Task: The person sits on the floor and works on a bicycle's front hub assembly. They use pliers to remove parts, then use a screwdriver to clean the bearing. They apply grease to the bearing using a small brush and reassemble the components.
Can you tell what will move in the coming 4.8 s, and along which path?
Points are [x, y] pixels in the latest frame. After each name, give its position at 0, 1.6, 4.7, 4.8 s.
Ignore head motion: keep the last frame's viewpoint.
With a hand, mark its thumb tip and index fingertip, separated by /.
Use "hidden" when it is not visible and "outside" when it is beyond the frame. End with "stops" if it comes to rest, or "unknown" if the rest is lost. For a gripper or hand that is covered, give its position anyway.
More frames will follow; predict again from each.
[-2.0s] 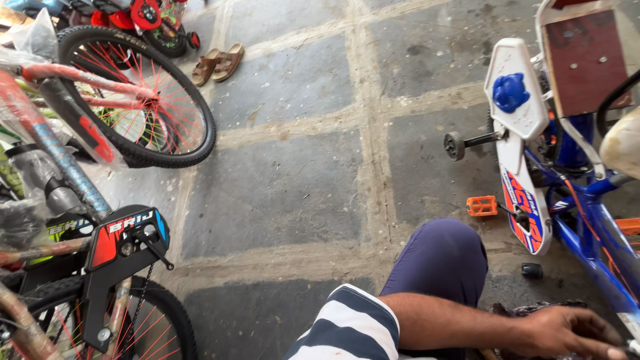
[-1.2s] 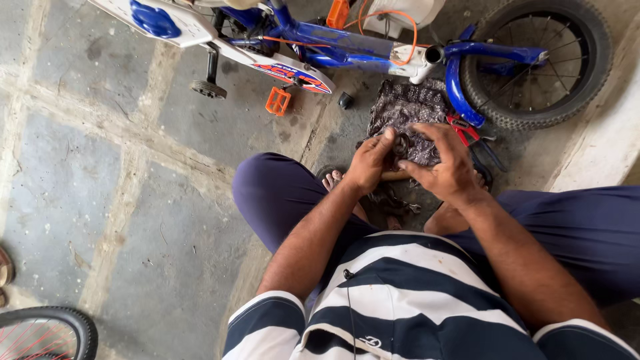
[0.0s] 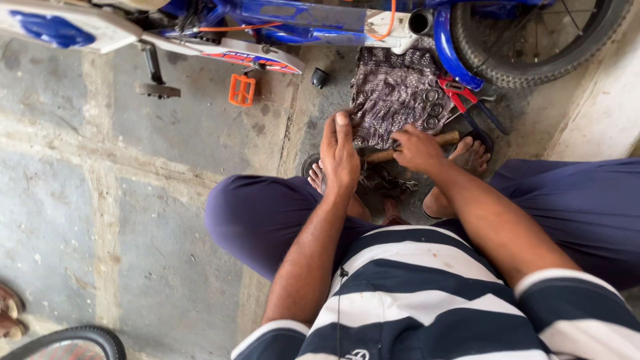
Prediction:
left hand: [340, 119]/[352, 113] [362, 131]/[358, 129] [402, 149]/[386, 129] [423, 155]/[407, 126]
right hand: [392, 153]/[390, 133] outside outside outside

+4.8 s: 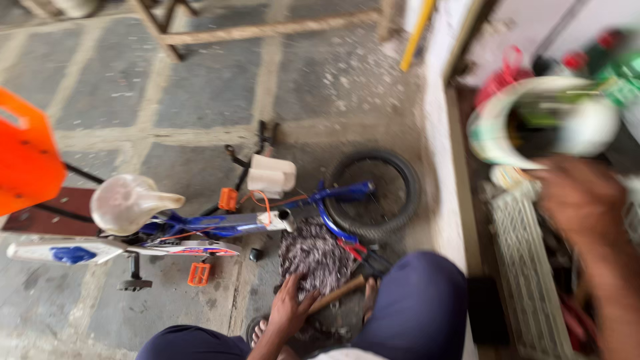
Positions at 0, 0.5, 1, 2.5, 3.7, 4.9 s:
small white plastic bucket: [543, 122] [284, 280] [260, 295] [269, 284] [267, 282] [290, 286]
oil bottle with green cap: [552, 108] [292, 282] [277, 301] [292, 302] [292, 294] [305, 292]
left hand: [317, 295]/[304, 275] [256, 292]/[274, 265] [258, 301]/[257, 272] [274, 298]/[255, 276] [274, 291]/[257, 277] [273, 297]/[269, 267]
right hand: [544, 179]/[542, 171] [320, 324]/[320, 299] [305, 327]/[305, 301] [282, 270]/[280, 273] [281, 285]/[298, 274] [320, 261]/[339, 261]

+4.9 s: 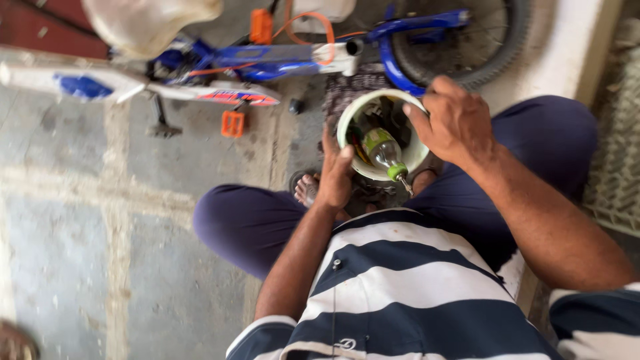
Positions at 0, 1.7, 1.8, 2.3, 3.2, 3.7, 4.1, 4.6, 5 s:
small white plastic bucket: [384, 135] [599, 286] stops
small plastic grease packet: hidden [586, 175] [458, 158] [369, 150] [382, 143] [386, 141] [390, 146] [390, 145] [382, 136]
left hand: [347, 149]/[329, 117] [372, 168]/[371, 146] [379, 178]/[378, 156] [358, 163]/[358, 152] [370, 164]/[358, 134] [375, 164]/[363, 133] [373, 169]/[357, 133] [378, 168]/[365, 132] [369, 158]/[350, 123]
right hand: [406, 110]/[428, 112] [560, 168]/[591, 153] [485, 163]/[503, 138] [382, 174]/[380, 134] [373, 158]/[372, 155] [381, 148]/[380, 145] [376, 159]/[375, 144] [382, 150]/[382, 142] [380, 138]/[380, 133]

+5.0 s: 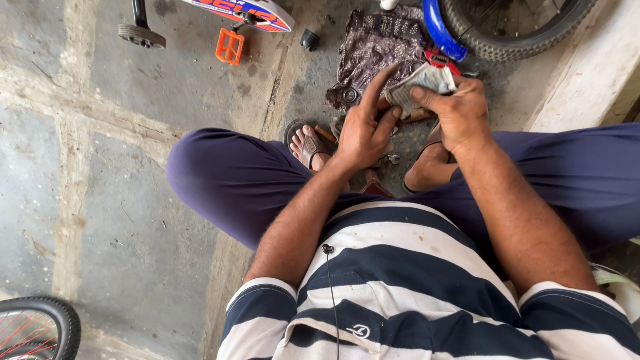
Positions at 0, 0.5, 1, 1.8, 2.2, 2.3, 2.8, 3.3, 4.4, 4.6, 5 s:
small plastic grease packet: [420, 87] [407, 94] [403, 101] [403, 108] [403, 108] [403, 109] [416, 109] [417, 108] [412, 109] [404, 120] [364, 98]
left hand: [397, 112]/[387, 63] [396, 113]/[389, 73] [398, 116]/[395, 94] [396, 114]/[396, 105] [395, 113]/[396, 104] [395, 114]/[396, 106] [397, 126]/[390, 84] [402, 125]/[401, 80] [396, 127]/[389, 78] [389, 127]/[386, 95] [360, 100]/[354, 96]
right hand: [416, 90]/[416, 83] [411, 97]/[411, 91] [406, 106]/[410, 102] [408, 107]/[412, 106] [409, 110]/[411, 105] [409, 110]/[410, 104] [402, 121]/[405, 107] [405, 115]/[410, 108] [417, 110]/[419, 95] [437, 112]/[437, 89] [560, 48]/[585, 13]

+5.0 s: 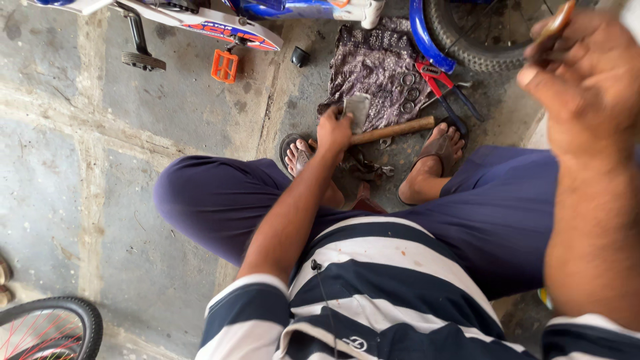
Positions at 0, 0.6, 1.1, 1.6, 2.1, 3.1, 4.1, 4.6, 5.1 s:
metal bearing cup ring: hidden hidden hidden [328, 95] [348, 85] [329, 141] [332, 142] [336, 141] [327, 149]
small plastic grease packet: [355, 112] [370, 50] stops
left hand: [350, 115]/[345, 110] [346, 107]/[342, 94] [346, 110]/[340, 91] [343, 89]/[330, 81] [333, 82]/[346, 78] [326, 146]/[344, 108] [329, 152]/[340, 110] [334, 151]/[342, 113] [341, 167]/[334, 120]
right hand: [523, 78]/[544, 45] [513, 56]/[530, 24] [495, 56]/[502, 22] [479, 62]/[486, 25] [464, 85]/[466, 53] [344, 173]/[339, 130] [346, 198]/[372, 144] [347, 184]/[377, 143] [359, 166]/[405, 86]

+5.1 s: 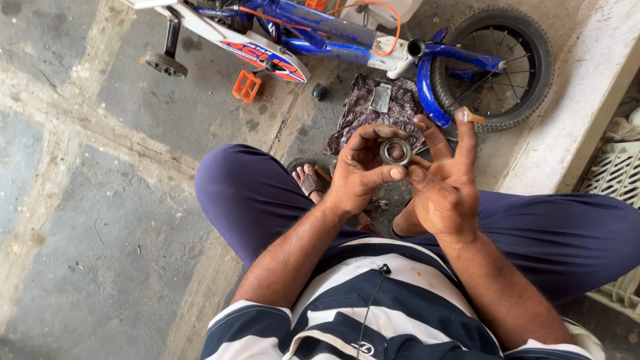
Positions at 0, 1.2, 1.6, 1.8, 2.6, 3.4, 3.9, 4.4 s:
metal bearing cup ring: [395, 152] [405, 158] [402, 153] [408, 161] stops
left hand: [399, 171]/[394, 132] [399, 171]/[403, 139] [402, 171]/[399, 137] [406, 179]/[407, 139] [399, 174]/[404, 141] [400, 173]/[404, 139] [400, 174]/[405, 140] [403, 178]/[399, 141]
right hand: [419, 171]/[461, 112] [415, 185]/[484, 139] [425, 191]/[483, 138] [427, 170]/[463, 113] [413, 171]/[429, 145] [421, 166]/[433, 145] [419, 188]/[459, 145] [425, 186]/[468, 128]

